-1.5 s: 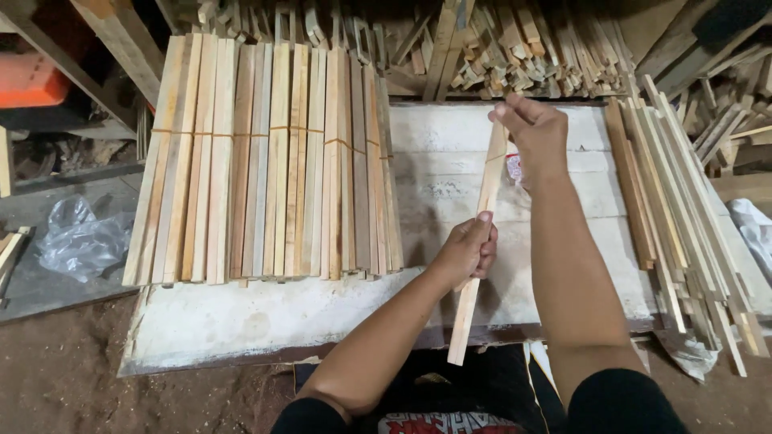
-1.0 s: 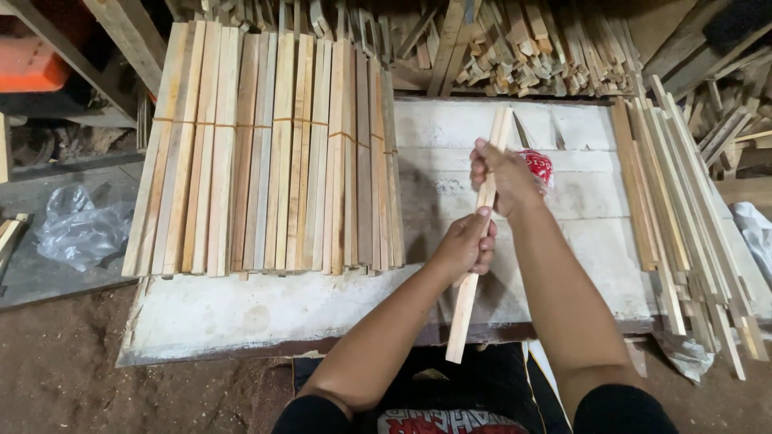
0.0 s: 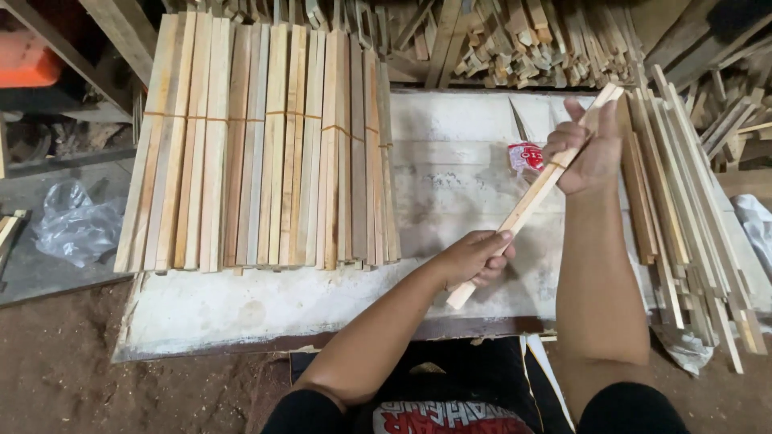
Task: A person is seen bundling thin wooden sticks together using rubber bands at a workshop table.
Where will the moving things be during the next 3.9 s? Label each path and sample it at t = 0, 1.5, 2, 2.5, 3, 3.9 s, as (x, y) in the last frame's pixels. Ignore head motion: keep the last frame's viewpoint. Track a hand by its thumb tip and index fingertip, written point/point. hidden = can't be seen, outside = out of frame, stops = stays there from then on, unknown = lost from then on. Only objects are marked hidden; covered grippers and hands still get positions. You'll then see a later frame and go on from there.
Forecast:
banded pair of pale wooden sticks: (538, 193) (515, 193) (508, 193) (393, 155) (237, 145) (242, 136)
left hand: (508, 235)/(508, 256) (503, 226)/(505, 245) (497, 229)/(500, 247) (366, 319)/(374, 309) (228, 269)/(217, 283) (187, 249)/(119, 241)
right hand: (612, 102)/(572, 104) (540, 142)/(508, 144) (514, 171)/(516, 173) (393, 135)/(401, 140) (237, 122)/(253, 98) (238, 114)/(253, 90)

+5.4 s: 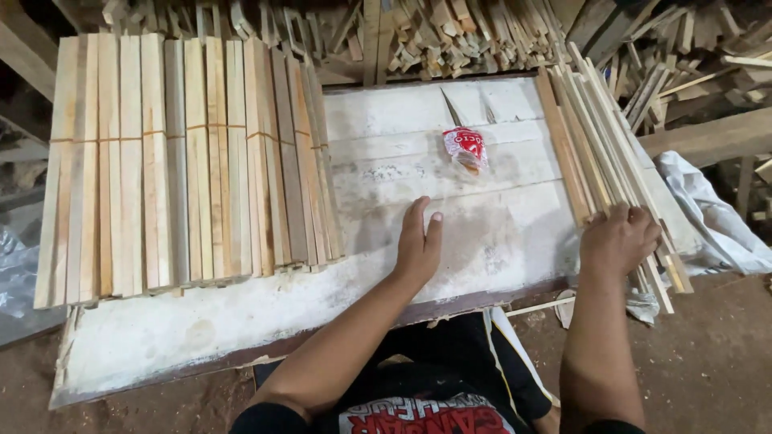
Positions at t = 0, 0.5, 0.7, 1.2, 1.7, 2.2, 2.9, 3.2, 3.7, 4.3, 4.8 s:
pair of cream and yellowish wooden sticks: hidden hidden (535, 144) (401, 205) (404, 209) (404, 203) (396, 192) (393, 195) (395, 199) (395, 216) (397, 221)
left hand: (437, 215)/(428, 198) (438, 220)/(431, 202) (445, 222)/(436, 204) (410, 207)/(411, 199) (412, 203)/(415, 207) (411, 203)/(412, 201) (401, 191)/(401, 184) (396, 189)/(400, 193) (395, 188)/(402, 174) (391, 189)/(403, 205) (397, 190)/(406, 206)
right hand: (601, 215)/(621, 206) (592, 220)/(589, 227) (531, 226)/(542, 226) (546, 211)/(566, 205) (540, 218)/(543, 216) (441, 263)/(441, 261) (419, 288)/(420, 285) (422, 299)/(419, 298) (423, 309)/(416, 301) (461, 212)/(461, 201) (476, 158)/(475, 156)

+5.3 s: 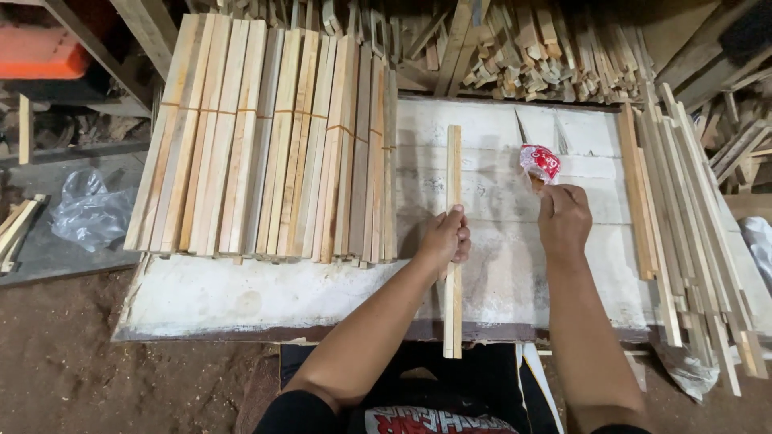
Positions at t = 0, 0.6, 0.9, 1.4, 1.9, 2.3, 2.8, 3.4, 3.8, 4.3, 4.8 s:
pair of cream and yellowish wooden sticks: (454, 239) (456, 239) (465, 248) (433, 307) (432, 276) (448, 258) (456, 266) (459, 269) (473, 266) (470, 239) (471, 244)
orange rubber band: hidden (481, 225) (498, 229) (519, 230) (475, 221) (486, 205) (476, 189) hidden hidden hidden hidden
left hand: (462, 206)/(467, 222) (478, 220)/(472, 228) (486, 233)/(481, 241) (443, 297)/(439, 326) (441, 256)/(447, 284) (450, 233)/(461, 261) (460, 247)/(470, 275) (462, 255)/(470, 280) (473, 265)/(479, 290) (455, 286)/(458, 312) (456, 287)/(457, 314)
right hand: (548, 191)/(546, 191) (494, 224)/(483, 230) (531, 228)/(520, 228) (514, 229)/(520, 206) (489, 230)/(510, 198) (519, 204)/(530, 189) (477, 152)/(511, 117) (451, 196)/(449, 186) (506, 150)/(482, 157) (479, 190)/(466, 207) (480, 193)/(471, 207)

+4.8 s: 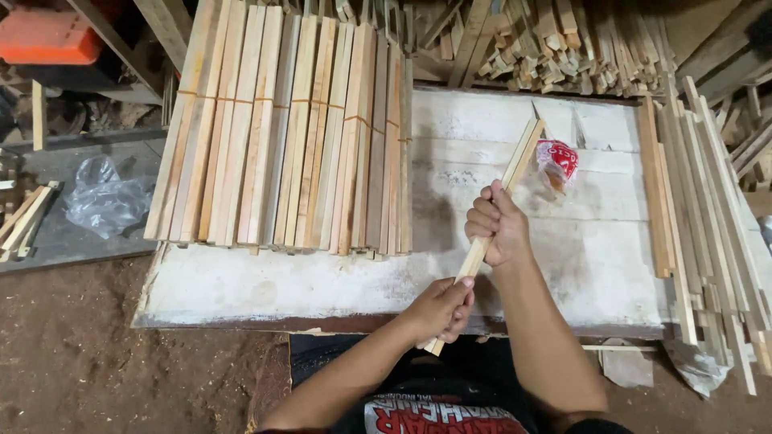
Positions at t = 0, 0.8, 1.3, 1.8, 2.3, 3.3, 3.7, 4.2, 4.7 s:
pair of cream and yellowish wooden sticks: (486, 234) (476, 227) (470, 222) (460, 225) (311, 128) (281, 124) stops
pair of cream and pinkish wooden sticks: hidden hidden hidden hidden hidden hidden hidden (678, 211) (658, 220)
orange rubber band: hidden hidden (474, 204) (463, 205) (312, 107) (284, 103) stops
left hand: (471, 277)/(471, 303) (467, 267)/(470, 291) (465, 266)/(468, 289) (457, 269)/(461, 290) (306, 269)/(301, 266) (319, 260)/(315, 289) (499, 267)/(477, 277) (547, 254)/(525, 264) (540, 255)/(529, 263)
right hand: (497, 183)/(487, 196) (467, 209)/(466, 203) (479, 202)/(459, 204) (466, 207)/(468, 206) (318, 111)/(333, 100) (289, 120)/(291, 85) (492, 232)/(492, 225) (673, 292)/(694, 289) (635, 282)/(643, 281)

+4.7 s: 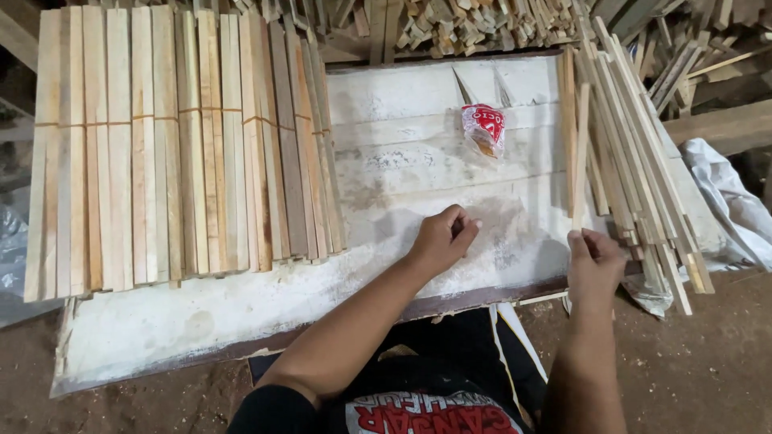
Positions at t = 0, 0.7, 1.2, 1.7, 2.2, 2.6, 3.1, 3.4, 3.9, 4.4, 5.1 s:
pair of cream and pinkish wooden sticks: (580, 169) (419, 177) (420, 187) (419, 168) (417, 151) (398, 182) (400, 186) (400, 188) (405, 184) (406, 186) (402, 194)
left hand: (475, 226)/(467, 235) (429, 187)/(429, 183) (429, 187)/(432, 190) (427, 181)/(428, 177) (427, 174)/(429, 166) (396, 158)/(401, 154) (395, 160)/(407, 158) (394, 164)/(407, 171) (399, 162)/(413, 160) (396, 159)/(415, 163) (396, 162)/(408, 180)
right hand: (569, 233)/(576, 231) (539, 189)/(564, 180) (545, 203)/(549, 200) (433, 247)/(441, 228) (432, 246)/(435, 229) (427, 279)/(421, 271) (434, 288)/(427, 280) (432, 292)/(426, 277) (434, 280)/(435, 260) (440, 277)/(432, 274) (432, 290)/(426, 260)

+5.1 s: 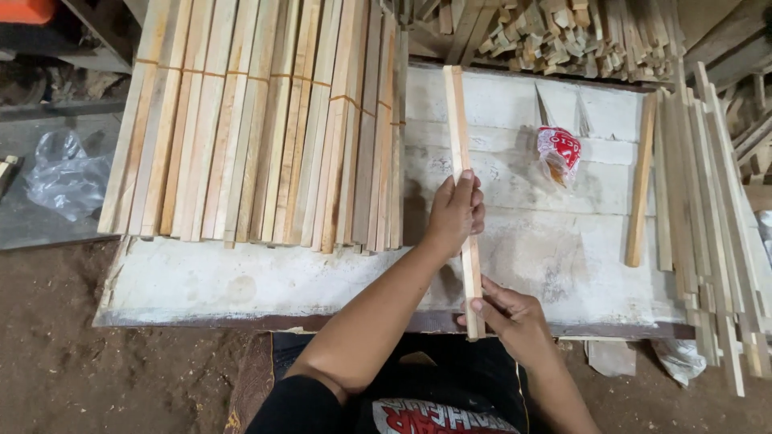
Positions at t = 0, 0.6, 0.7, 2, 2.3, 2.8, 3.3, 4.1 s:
pair of cream and pinkish wooden sticks: (464, 203) (473, 221) (474, 223) (505, 257) (503, 262) (494, 228) (497, 231) (500, 241)
orange rubber band: hidden hidden hidden (605, 175) (579, 190) (524, 189) (535, 155) (548, 174)
left hand: (469, 169)/(477, 190) (485, 187)/(493, 203) (486, 188)/(494, 204) (529, 243)/(523, 266) (529, 243)/(522, 267) (508, 196)/(514, 221) (513, 203)/(509, 232) (520, 220)/(519, 244)
right hand: (475, 306)/(474, 274) (557, 179)/(558, 172) (553, 180)/(556, 174) (607, 183)/(623, 162) (583, 174)/(588, 165) (569, 201)/(606, 172) (544, 113)/(611, 67) (539, 146)/(550, 113)

